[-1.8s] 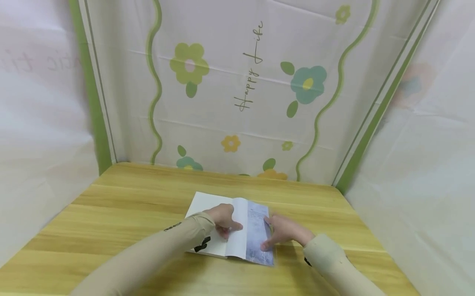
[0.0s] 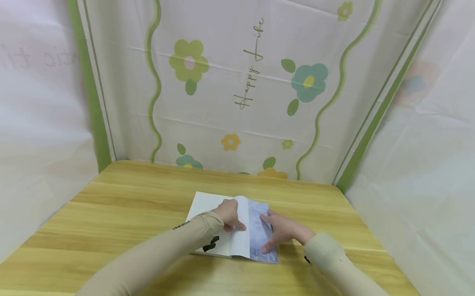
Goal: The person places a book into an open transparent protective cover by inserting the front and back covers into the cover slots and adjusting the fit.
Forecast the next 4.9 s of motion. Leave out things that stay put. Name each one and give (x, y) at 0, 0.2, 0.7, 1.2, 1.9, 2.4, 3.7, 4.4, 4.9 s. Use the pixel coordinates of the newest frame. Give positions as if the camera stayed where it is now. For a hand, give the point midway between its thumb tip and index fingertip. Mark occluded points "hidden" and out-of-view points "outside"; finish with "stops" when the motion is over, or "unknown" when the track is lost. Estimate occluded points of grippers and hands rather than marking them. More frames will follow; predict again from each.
right hand: (262, 234) (261, 235) (259, 234) (259, 234) (259, 234) (258, 233) (256, 233) (262, 216) (272, 213)

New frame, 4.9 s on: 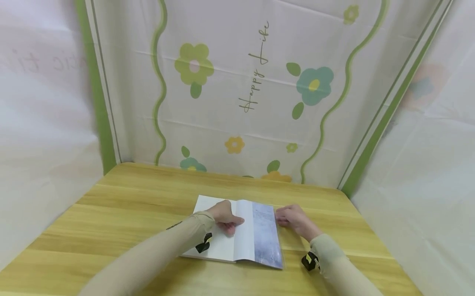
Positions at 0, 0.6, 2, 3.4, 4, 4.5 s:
transparent plastic book cover: (266, 234) (268, 231) (268, 228) (259, 220) (256, 219) (255, 219)
left hand: (238, 226) (238, 225) (238, 226) (235, 215) (239, 198) (251, 191)
right hand: (277, 216) (277, 216) (277, 223) (275, 211) (272, 211) (266, 209)

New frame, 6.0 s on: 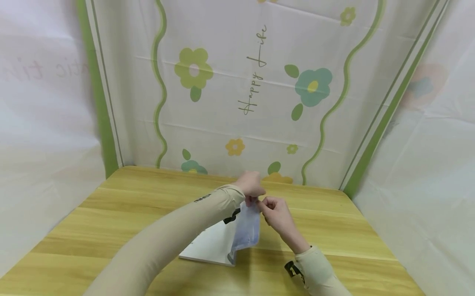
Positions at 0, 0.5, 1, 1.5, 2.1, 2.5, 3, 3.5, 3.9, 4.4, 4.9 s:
blue paperback book: (226, 232) (223, 230) (222, 230) (230, 228) (235, 231) stops
transparent plastic book cover: (247, 225) (244, 224) (241, 224) (246, 222) (242, 227) (240, 228) (238, 229) stops
left hand: (258, 196) (253, 192) (245, 193) (242, 191) (225, 202) (223, 205) (224, 206) (220, 211) (215, 215) (213, 220) (214, 222)
right hand: (259, 210) (255, 210) (255, 211) (254, 212) (254, 216) (256, 219) (257, 222) (256, 223) (257, 225) (258, 225) (259, 220)

